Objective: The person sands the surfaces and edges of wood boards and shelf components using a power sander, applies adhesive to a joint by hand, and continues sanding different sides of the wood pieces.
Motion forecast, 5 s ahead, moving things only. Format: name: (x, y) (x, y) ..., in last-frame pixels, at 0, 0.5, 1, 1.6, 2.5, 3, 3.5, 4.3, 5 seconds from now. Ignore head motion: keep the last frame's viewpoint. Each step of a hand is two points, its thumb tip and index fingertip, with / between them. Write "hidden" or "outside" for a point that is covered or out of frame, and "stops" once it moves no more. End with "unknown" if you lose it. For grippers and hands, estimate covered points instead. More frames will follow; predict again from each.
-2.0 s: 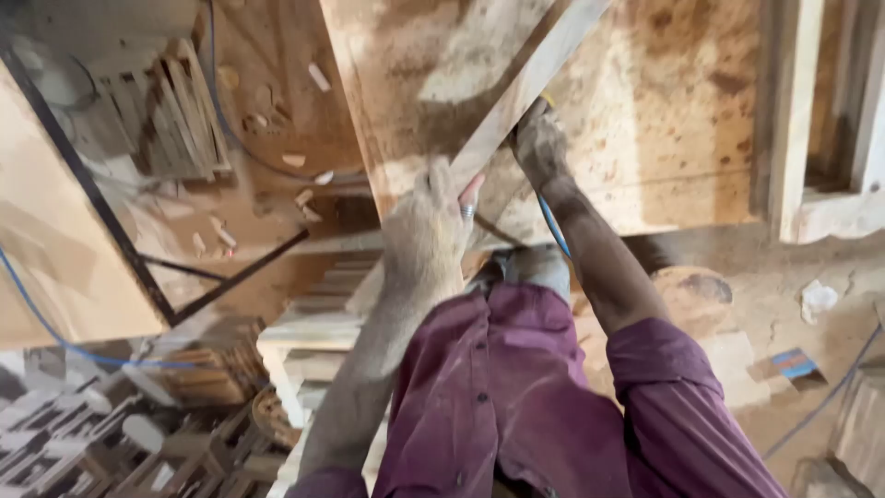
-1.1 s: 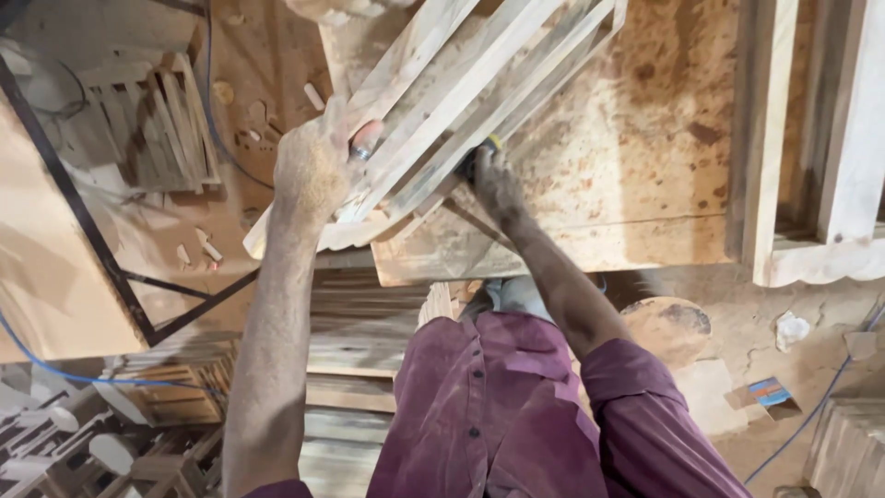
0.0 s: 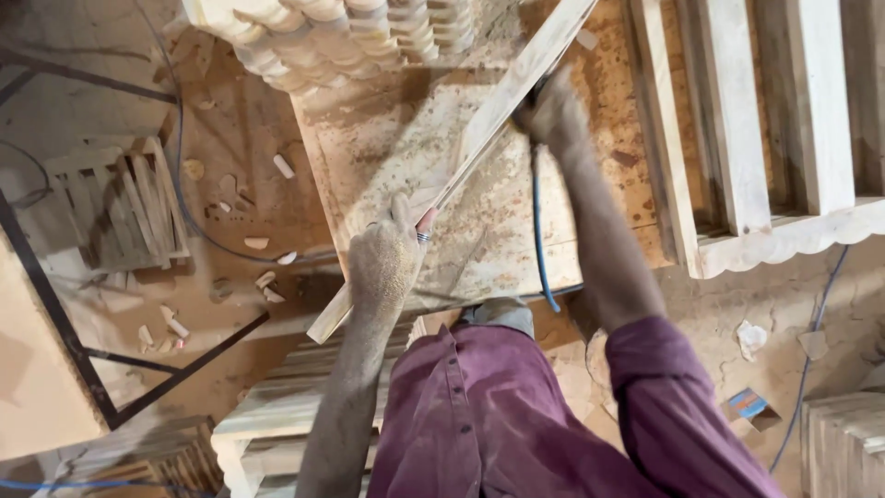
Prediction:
slatted wooden shelf frame: (467, 149) (459, 161) (447, 174) (421, 196) (445, 169) (439, 185) (438, 215) (455, 200) (504, 165)
black and yellow power sander: (536, 100) (506, 127) (457, 198) (414, 252) (544, 121) (489, 165) (485, 196) (424, 280) (569, 187)
left hand: (433, 212)/(398, 215) (434, 210)/(397, 215) (427, 216)/(387, 194) (408, 202)/(369, 186) (405, 235)/(377, 219) (412, 234)/(393, 232) (413, 248)/(391, 244) (421, 229)/(422, 203) (471, 222)/(450, 179)
right hand: (519, 98)/(547, 88) (487, 128)/(518, 103) (432, 199)/(457, 171) (406, 269)/(410, 245) (540, 139)/(592, 109) (476, 173)/(520, 140) (477, 195)/(512, 155) (415, 293)/(428, 267) (561, 200)/(620, 167)

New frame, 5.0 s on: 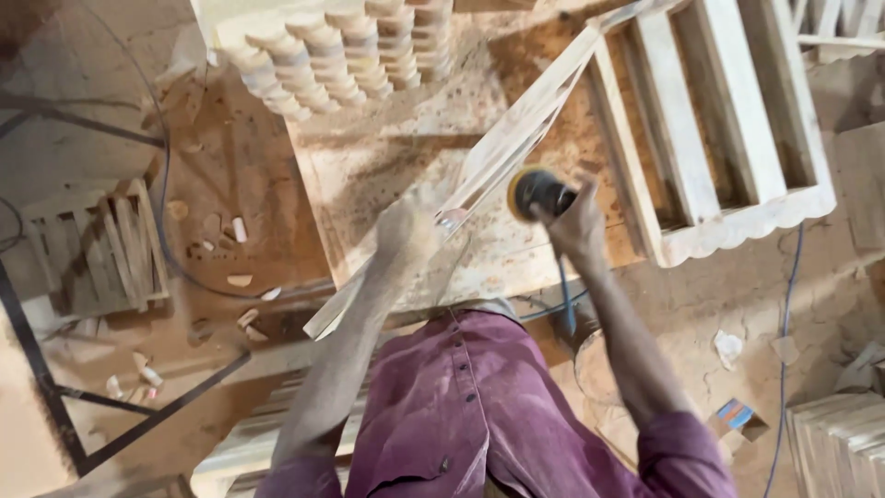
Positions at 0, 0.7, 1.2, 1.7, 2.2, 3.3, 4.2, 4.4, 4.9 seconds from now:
slatted wooden shelf frame: (487, 166) (532, 114) (496, 163) (492, 139) (499, 166) (462, 190) (540, 121) (551, 112) (532, 106)
black and yellow power sander: (539, 195) (781, 118) outside outside outside (647, 16) (348, 271) (386, 242) (412, 204)
left hand: (461, 215)/(442, 181) (393, 216)/(363, 158) (411, 236)/(388, 204) (401, 238)/(376, 207) (424, 260)/(397, 226) (419, 260)/(389, 229) (458, 223)/(451, 208) (463, 234)/(450, 222) (439, 238)/(419, 207)
right hand: (534, 207)/(578, 175) (791, 123)/outside outside outside outside outside (342, 282)/(343, 259) (371, 244)/(375, 219) (400, 196)/(418, 171)

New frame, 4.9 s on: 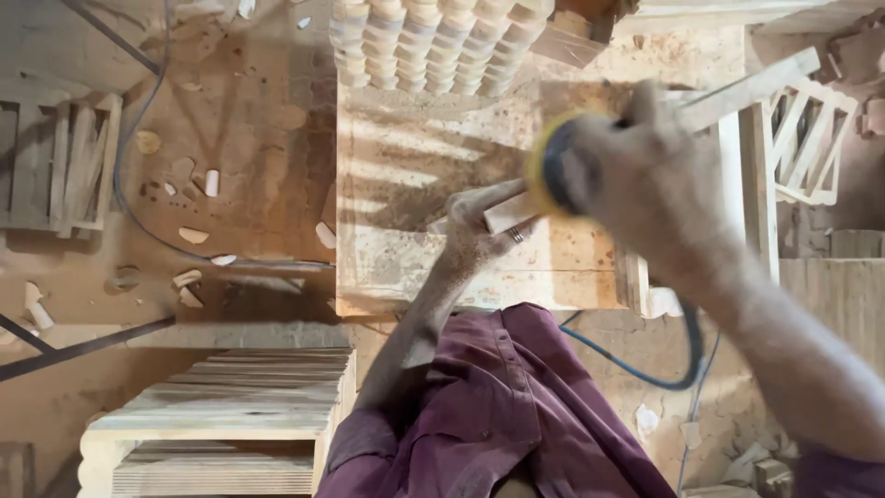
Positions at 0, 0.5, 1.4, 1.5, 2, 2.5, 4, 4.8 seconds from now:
slatted wooden shelf frame: (671, 125) (592, 158) (589, 205) (601, 187) (538, 83) (587, 140) (510, 177) (501, 185)
black and yellow power sander: (570, 166) (723, 116) (692, 169) (764, 142) (768, 303) (648, 285) (557, 154) (675, 163)
left hand: (536, 218)/(533, 184) (518, 221)/(511, 173) (545, 232)/(438, 167) (528, 218)/(435, 146) (766, 67)/(743, 14) (507, 75)/(493, 59) (348, 182)/(360, 186) (340, 199)/(338, 197)
right hand: (567, 155)/(584, 141) (743, 101)/(752, 107) (697, 175)/(703, 148) (752, 139)/(780, 110) (758, 312)/(824, 345) (659, 273)/(692, 284) (556, 138)/(564, 132) (658, 163)/(684, 141)

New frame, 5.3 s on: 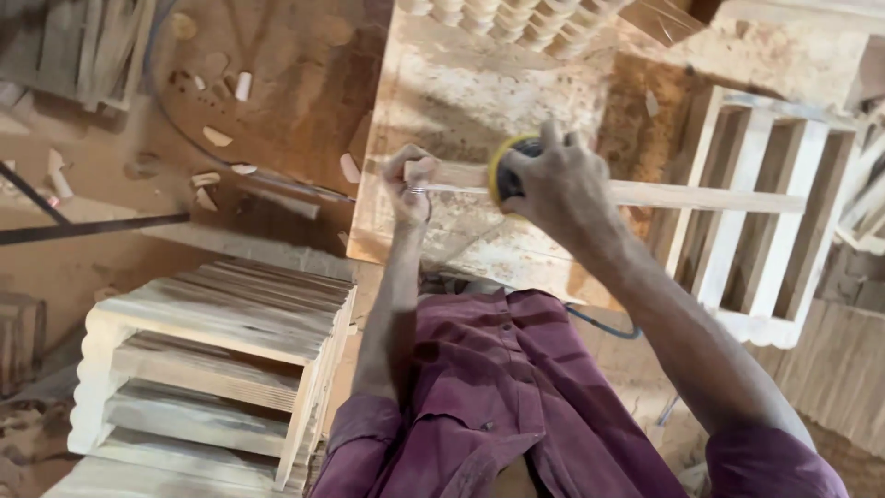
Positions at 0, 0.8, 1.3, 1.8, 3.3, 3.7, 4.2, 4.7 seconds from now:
slatted wooden shelf frame: (615, 194) (554, 190) (589, 182) (602, 184) (571, 178) (618, 111) (617, 98) (656, 72)
black and yellow power sander: (520, 173) (587, 177) (393, 179) (430, 184) (783, 170) (502, 167) (647, 159) (621, 116)
left hand: (418, 165)/(428, 168) (403, 155)/(431, 164) (455, 159)/(450, 159) (425, 173)/(433, 167) (382, 151)/(419, 147) (432, 162)/(437, 173) (463, 158)/(454, 149) (526, 155)/(489, 150)
right hand: (508, 213)/(512, 167) (575, 218)/(576, 169) (397, 211)/(378, 191) (450, 219)/(431, 188) (800, 162)/(809, 154) (487, 188)/(482, 164) (610, 178)/(710, 153) (616, 105)/(665, 100)

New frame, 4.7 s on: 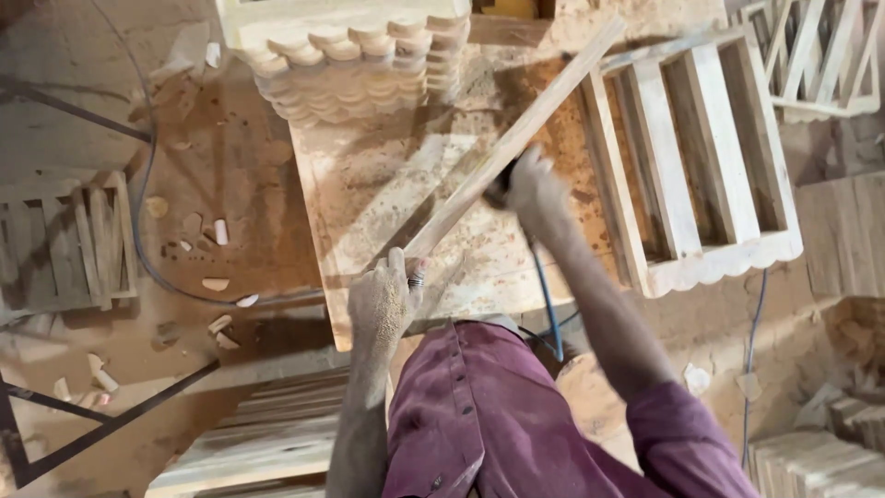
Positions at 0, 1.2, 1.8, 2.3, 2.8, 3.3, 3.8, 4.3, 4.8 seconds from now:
slatted wooden shelf frame: (505, 149) (471, 174) (477, 172) (529, 123) (511, 141) (476, 161) (456, 171) (479, 160) (497, 141)
black and yellow power sander: (506, 181) (426, 264) (545, 121) (510, 173) (495, 191) (478, 195) (420, 263) (528, 146) (493, 200)
left hand: (427, 260)/(397, 266) (413, 223)/(408, 220) (414, 237)/(400, 246) (459, 223)/(436, 229) (453, 220)/(428, 223) (439, 212)/(414, 218) (407, 215)/(381, 218) (408, 220)/(386, 227) (431, 222)/(410, 222)
right hand: (496, 176)/(537, 153) (406, 287)/(436, 249) (533, 135)/(570, 110) (495, 161)/(519, 150) (468, 184)/(494, 175) (454, 202)/(480, 183) (419, 270)/(428, 256) (520, 166)/(546, 149) (482, 212)/(505, 190)

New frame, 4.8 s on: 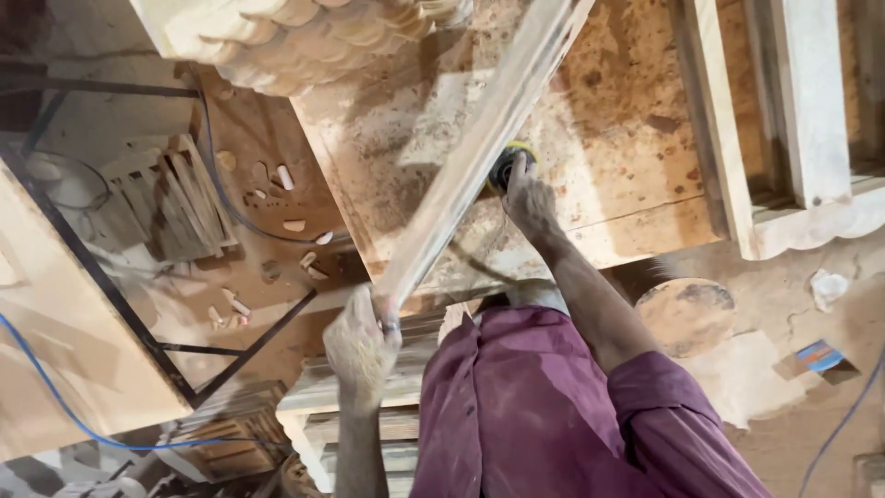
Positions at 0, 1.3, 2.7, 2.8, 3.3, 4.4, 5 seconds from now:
slatted wooden shelf frame: (477, 145) (443, 170) (409, 184) (421, 174) (488, 147) (238, 314) (445, 150)
black and yellow power sander: (510, 166) (473, 179) (438, 211) (476, 170) (540, 160) (610, 245) (537, 161)
left hand: (392, 296)/(371, 291) (376, 272)/(346, 267) (318, 242)/(289, 251) (320, 248)/(286, 254) (436, 201)/(394, 193) (202, 331)/(230, 305) (392, 231)/(420, 218)
right hand: (498, 184)/(525, 149) (466, 190)/(484, 157) (437, 232)/(447, 198) (474, 192)/(492, 156) (542, 178)/(570, 138) (606, 266)/(627, 236) (527, 179)/(543, 146)

